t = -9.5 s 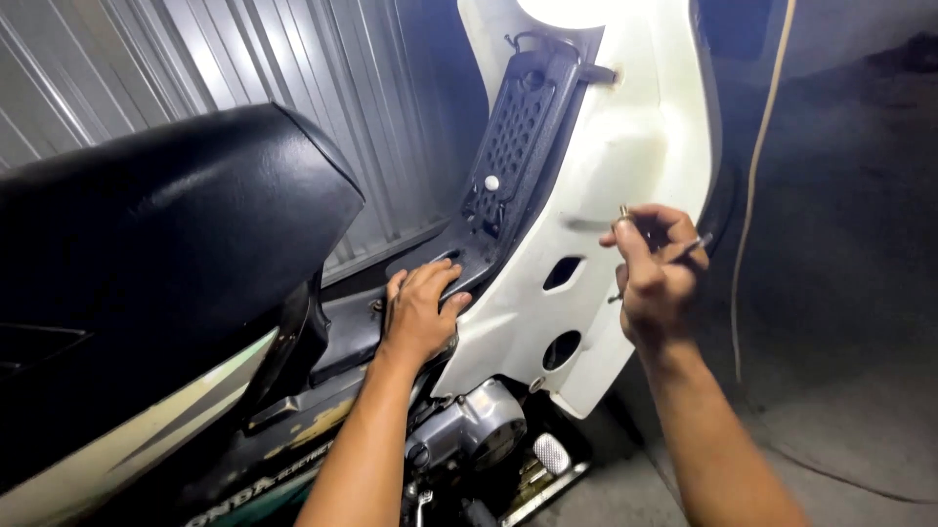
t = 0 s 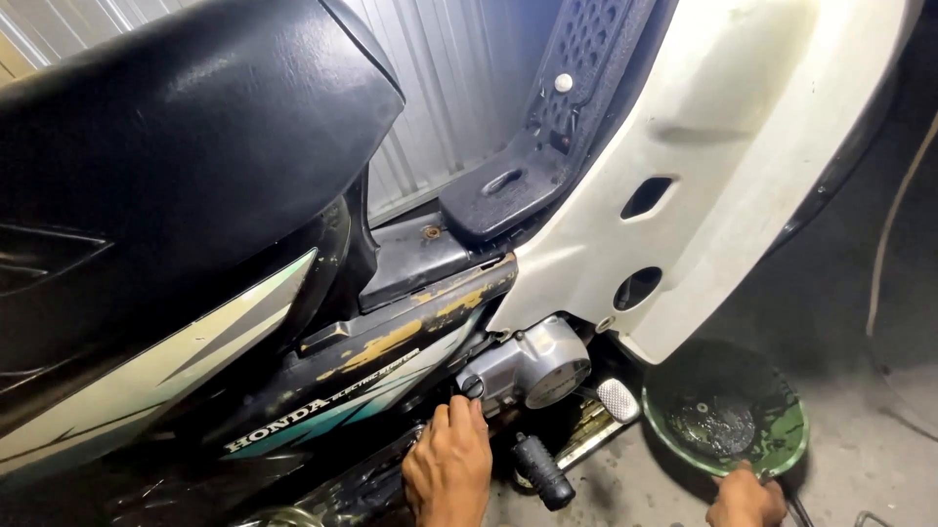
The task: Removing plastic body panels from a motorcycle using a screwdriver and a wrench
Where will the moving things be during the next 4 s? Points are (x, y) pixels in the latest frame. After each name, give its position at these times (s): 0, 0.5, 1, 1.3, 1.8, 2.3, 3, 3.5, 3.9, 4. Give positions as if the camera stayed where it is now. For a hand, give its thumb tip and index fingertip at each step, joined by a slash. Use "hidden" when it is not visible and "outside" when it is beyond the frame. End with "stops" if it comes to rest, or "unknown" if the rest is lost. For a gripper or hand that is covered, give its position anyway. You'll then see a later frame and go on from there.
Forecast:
green plastic basin: (724, 411) (682, 439) (628, 476) stops
small open-end wrench: hidden hidden (727, 451) (740, 394) (762, 296) (797, 275) (899, 93) (894, 99) (807, 227) (733, 250)
left hand: (476, 406)/(463, 427) (476, 407)/(465, 425) (505, 329)/(497, 338) (506, 333)/(499, 340) (508, 333)/(505, 333) (505, 331)/(498, 340) (503, 334)/(504, 334) (506, 334)/(510, 337) (504, 325)/(491, 311) (484, 304)/(468, 288)

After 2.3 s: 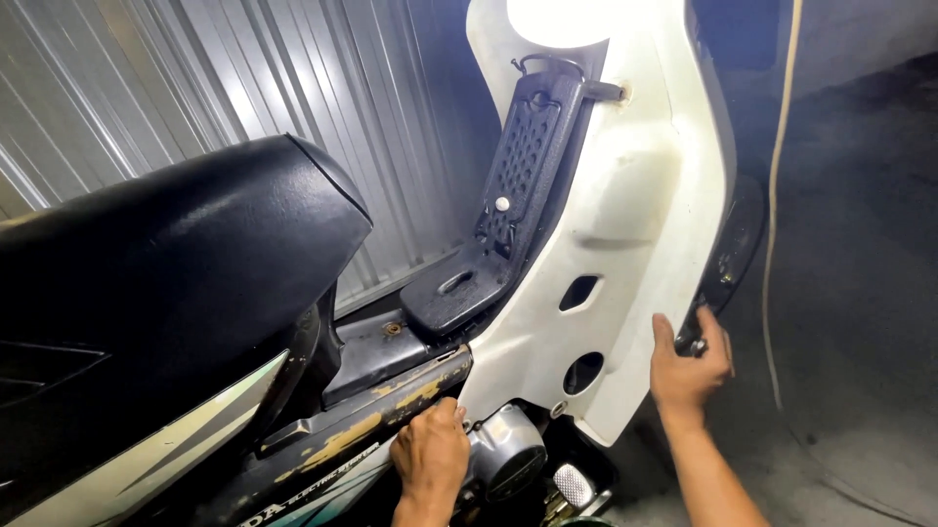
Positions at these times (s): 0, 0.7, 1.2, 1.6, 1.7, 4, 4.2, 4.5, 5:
small open-end wrench: (699, 346) (738, 207) (737, 211) (691, 306) (641, 327) outside outside outside outside
left hand: (461, 409)/(454, 418) (459, 412)/(460, 412) (462, 412)/(466, 415) (456, 402)/(444, 389) (436, 382)/(422, 368) unknown
right hand: (664, 313)/(700, 306) (740, 221)/(745, 223) (743, 223)/(746, 225) (657, 286)/(672, 268) (616, 309)/(619, 295) outside outside outside outside

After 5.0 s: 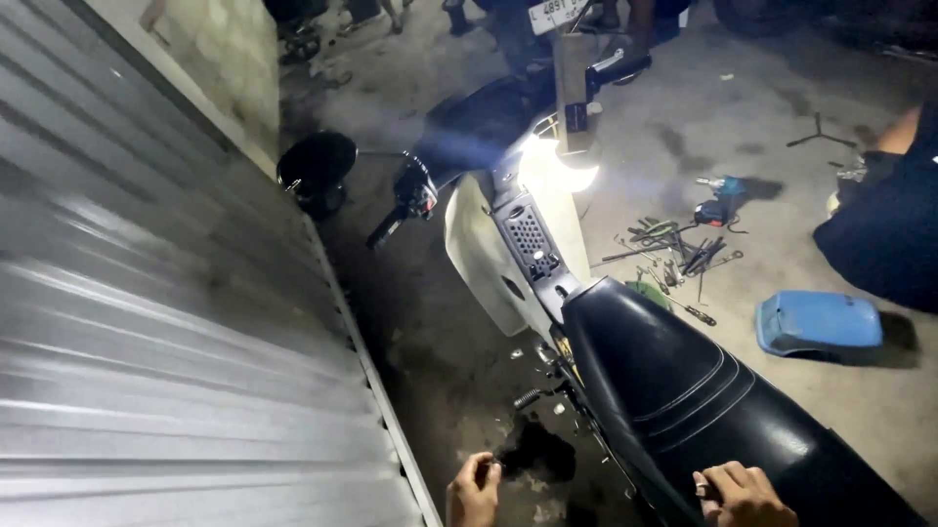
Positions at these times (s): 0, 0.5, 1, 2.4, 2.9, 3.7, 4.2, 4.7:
small open-end wrench: (703, 486) (640, 376) (575, 300) (489, 249) (485, 230) (477, 241) (472, 248) (528, 300)
left hand: (495, 466)/(491, 455) (449, 297)/(450, 295) (454, 266)/(453, 260) (479, 223)/(481, 216) (479, 225)/(480, 216) (478, 224)/(484, 217) (488, 227)/(483, 218) (478, 225)/(480, 219)
right hand: (701, 479)/(701, 478) (636, 359)/(644, 387) (568, 302)/(577, 299) (486, 252)/(482, 251) (483, 234)/(488, 233) (477, 222)/(482, 220) (476, 242)/(476, 243) (533, 298)/(532, 300)

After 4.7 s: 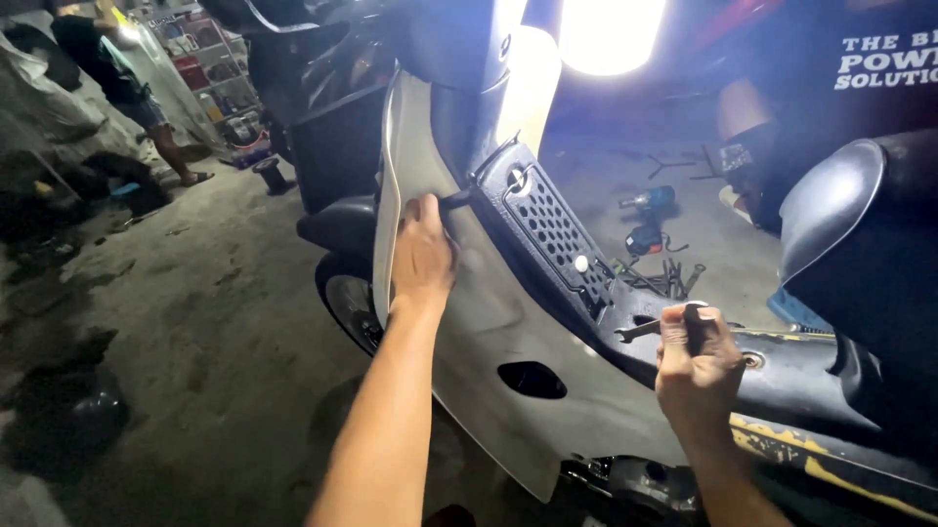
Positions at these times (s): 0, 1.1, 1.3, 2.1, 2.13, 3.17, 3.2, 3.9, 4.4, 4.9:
small open-end wrench: (649, 328) (585, 306) (584, 305) (584, 304) (583, 304) (583, 301) (583, 301) hidden hidden hidden
left hand: (432, 232)/(434, 214) (431, 200)/(432, 219) (431, 197)/(428, 216) (424, 195)/(419, 218) (428, 195)/(421, 219) (427, 200)/(430, 221) (426, 201)/(430, 220) (433, 201)/(425, 220) (423, 198)/(430, 218) (433, 207)/(441, 226)
right hand: (667, 312)/(661, 322) (561, 320)/(598, 265) (559, 321)/(599, 268) (562, 320)/(600, 267) (562, 320)/(600, 266) (556, 322)/(598, 266) (555, 322)/(598, 266) (546, 313)/(588, 233) (555, 313)/(589, 225) (551, 310)/(585, 222)

